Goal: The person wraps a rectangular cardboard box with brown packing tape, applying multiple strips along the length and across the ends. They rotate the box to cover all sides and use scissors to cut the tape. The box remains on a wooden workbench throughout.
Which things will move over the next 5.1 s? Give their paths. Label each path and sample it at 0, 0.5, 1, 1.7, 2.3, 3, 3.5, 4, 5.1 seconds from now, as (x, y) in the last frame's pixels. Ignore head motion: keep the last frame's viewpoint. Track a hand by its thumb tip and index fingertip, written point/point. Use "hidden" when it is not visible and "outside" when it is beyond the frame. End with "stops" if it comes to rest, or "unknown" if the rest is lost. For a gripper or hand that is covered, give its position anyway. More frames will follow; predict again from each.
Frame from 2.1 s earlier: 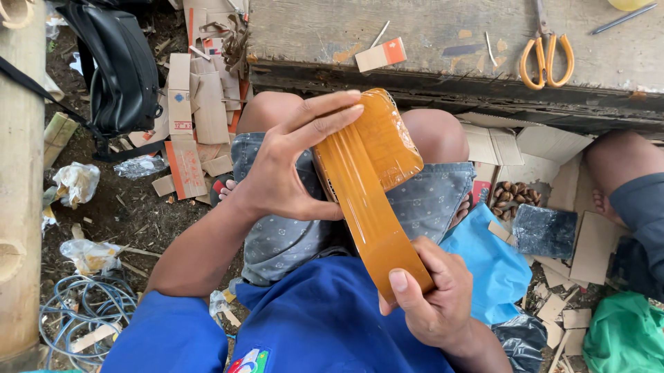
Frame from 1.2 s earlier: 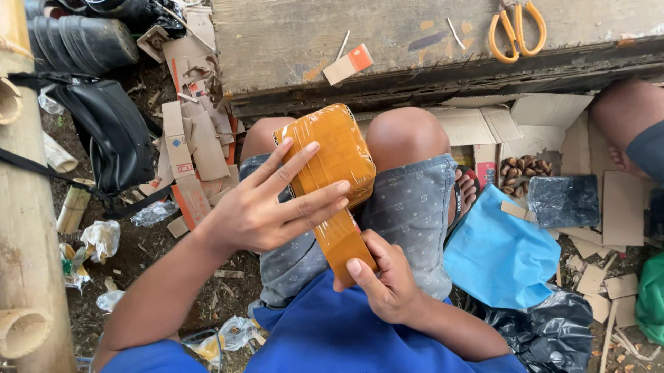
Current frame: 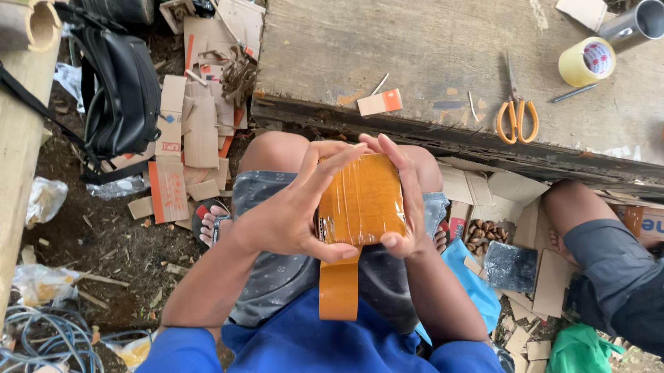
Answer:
tape-wrapped cardboard box: (361, 199) (364, 203) (360, 217) (364, 217) (360, 203) (360, 203) (360, 203) (355, 196) (340, 203)
brown packing tape roll: (338, 294) (338, 294) (338, 294) (338, 294) (348, 282) (334, 283) (333, 290) (330, 295) (294, 319)
small grey cutter blade: (449, 105) (449, 105) (449, 105) hidden hidden (358, 248) (367, 248) (376, 248) (434, 75)
left hand: (352, 257)/(358, 147) (367, 253)/(357, 146) (350, 278)/(339, 169) (328, 268)/(346, 134) (353, 317)/(336, 267) (351, 321)/(337, 259) (346, 328)/(351, 256) (332, 322)/(345, 264) (278, 340)/(332, 248)
right hand: (386, 241)/(387, 139) (373, 252)/(386, 150) (430, 161)/(393, 124) (450, 130)/(448, 113) (421, 264)/(411, 245) (390, 264)/(366, 251) (404, 259)/(409, 259) (345, 235)/(360, 204) (421, 64)/(452, 47)

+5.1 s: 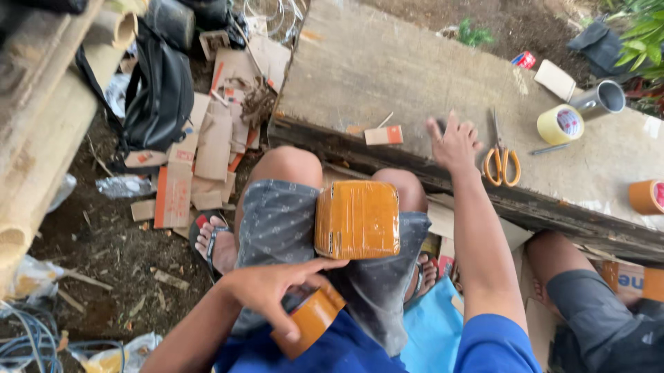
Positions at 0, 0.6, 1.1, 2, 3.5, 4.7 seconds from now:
tape-wrapped cardboard box: (358, 220) (351, 227) (358, 243) (355, 239) (346, 79) (335, 74)
brown packing tape roll: (308, 321) (285, 230) (350, 142) (321, 136) (329, 86) (426, 105)
small grey cutter blade: (440, 125) (455, 146) (455, 146) (455, 146) hidden hidden
left hand: (291, 341)/(343, 263) (246, 225)/(286, 163) (314, 122)/(338, 119) (312, 155)/(255, 110) (321, 38)/(315, 0) (408, 44)/(401, 26)
right hand: (429, 116)/(455, 106) (333, 263)/(358, 183) (344, 318)/(316, 299) (379, 303)/(374, 195) (424, 72)/(412, 87) (429, 90)/(415, 101)

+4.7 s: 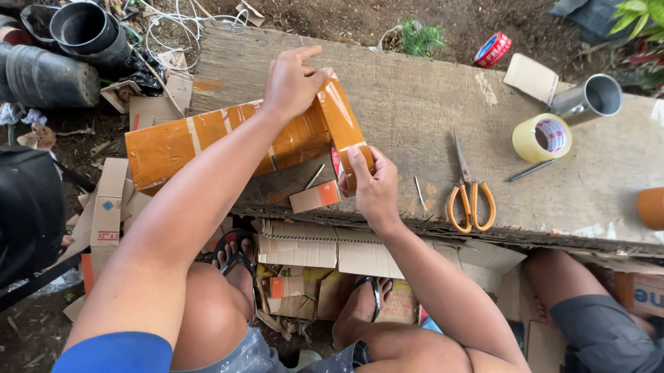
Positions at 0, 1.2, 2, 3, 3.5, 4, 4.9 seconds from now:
tape-wrapped cardboard box: (237, 140) (236, 143) (240, 159) (236, 116) (240, 116) (243, 111) (232, 123)
brown packing tape roll: (352, 169) (347, 175) (352, 171) (345, 102) (351, 167) (350, 166) (344, 98)
left hand: (329, 73)/(317, 48) (311, 82)/(320, 37) (315, 158)/(337, 86) (319, 159)/(314, 72) (322, 155)/(315, 69) (322, 142)/(311, 78) (321, 159)/(309, 80)
right hand: (354, 148)/(343, 158) (354, 156)/(342, 169) (359, 151)/(347, 167) (352, 93)/(338, 90) (362, 147)/(345, 153) (358, 146)/(344, 154) (364, 70)/(351, 88)

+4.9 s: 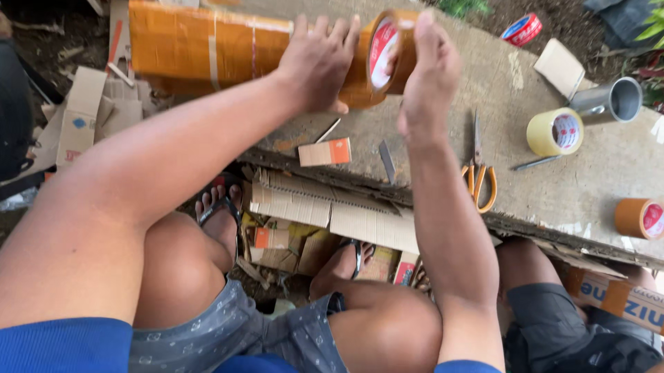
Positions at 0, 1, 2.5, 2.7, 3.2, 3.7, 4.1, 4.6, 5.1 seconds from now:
tape-wrapped cardboard box: (254, 52) (253, 69) (262, 54) (263, 64) (273, 60) (285, 49) (279, 71) stops
brown packing tape roll: (394, 52) (380, 128) (367, 118) (367, 139) (373, 140) (378, 123) (379, 149) (378, 159) (373, 159)
small grey cutter blade: (387, 162) (387, 162) hidden hidden hidden hidden hidden (399, 157) (436, 129)
left hand: (341, 115)/(349, 18) (346, 109)/(352, 49) (343, 89)/(342, 41) (347, 105)/(396, 43) (373, 91)/(420, 27) (355, 73)/(385, 12) (383, 163)/(391, 113) (381, 169)/(384, 100) (381, 169)/(377, 79)
right hand: (428, 23)/(405, 41) (403, 99)/(379, 106) (380, 96)/(362, 110) (383, 118)/(362, 126) (393, 122)/(372, 123) (395, 123)/(382, 114) (422, 119)/(400, 126) (398, 164)/(410, 154) (431, 137)/(438, 135)

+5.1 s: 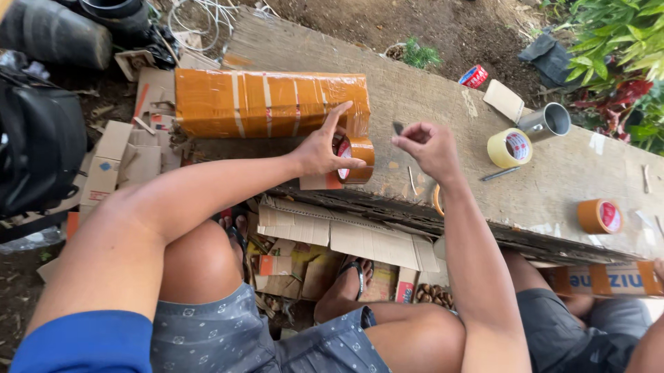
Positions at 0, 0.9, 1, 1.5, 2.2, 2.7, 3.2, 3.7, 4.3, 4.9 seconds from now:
tape-wrapped cardboard box: (272, 104) (265, 109) (268, 108) (274, 101) (273, 125) (268, 129) (273, 111) (270, 122) (272, 128) (271, 121)
brown packing tape roll: (354, 161) (354, 165) (353, 165) (325, 196) (286, 90) (340, 111) (339, 131) (338, 119) (339, 126) (334, 159)
small grey cutter blade: (398, 128) (374, 128) stops
left hand: (361, 167)/(348, 99) (361, 168)/(359, 142) (361, 166)/(362, 143) (323, 203)/(357, 185) (282, 66)/(265, 25) (335, 67)/(321, 54) (327, 70)/(322, 45) (321, 73)/(308, 56) (323, 115)/(328, 55) (307, 135)/(335, 72)
right hand: (398, 141)/(403, 139) (343, 128)/(348, 72) (340, 128)/(341, 73) (346, 133)/(344, 70) (346, 139)/(331, 80) (336, 148)/(339, 121) (350, 124)/(340, 123) (344, 99)/(330, 108) (349, 107)/(332, 114) (339, 141)/(328, 150)

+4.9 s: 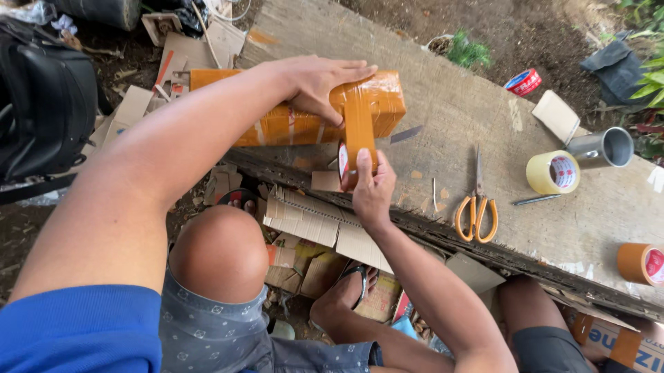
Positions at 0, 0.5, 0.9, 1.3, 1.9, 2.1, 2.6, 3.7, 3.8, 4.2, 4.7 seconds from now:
tape-wrapped cardboard box: (296, 109) (296, 111) (294, 87) (293, 87) (297, 111) (292, 100) (285, 92) (293, 83) (296, 81) (289, 74) (300, 72)
brown packing tape roll: (357, 164) (369, 117) (364, 112) (351, 144) (365, 115) (362, 101) (364, 71) (355, 100) (358, 89) (358, 63) (349, 122)
left hand: (333, 130)/(375, 65) (344, 100)/(359, 60) (332, 130)/(339, 46) (330, 118)/(339, 43) (330, 113)/(337, 90) (328, 140)/(334, 66) (321, 136)/(328, 57) (327, 102)/(315, 69) (325, 107)/(325, 52) (329, 104)/(318, 65) (331, 103)/(327, 60)
right hand: (367, 147)/(352, 153) (379, 106)/(367, 101) (379, 93)/(361, 100) (365, 126)/(349, 134) (373, 113)/(364, 102) (376, 97)/(362, 93) (384, 60)/(367, 59) (367, 86)/(356, 83) (369, 77)/(358, 71) (376, 44)/(363, 45) (358, 104)/(346, 111)

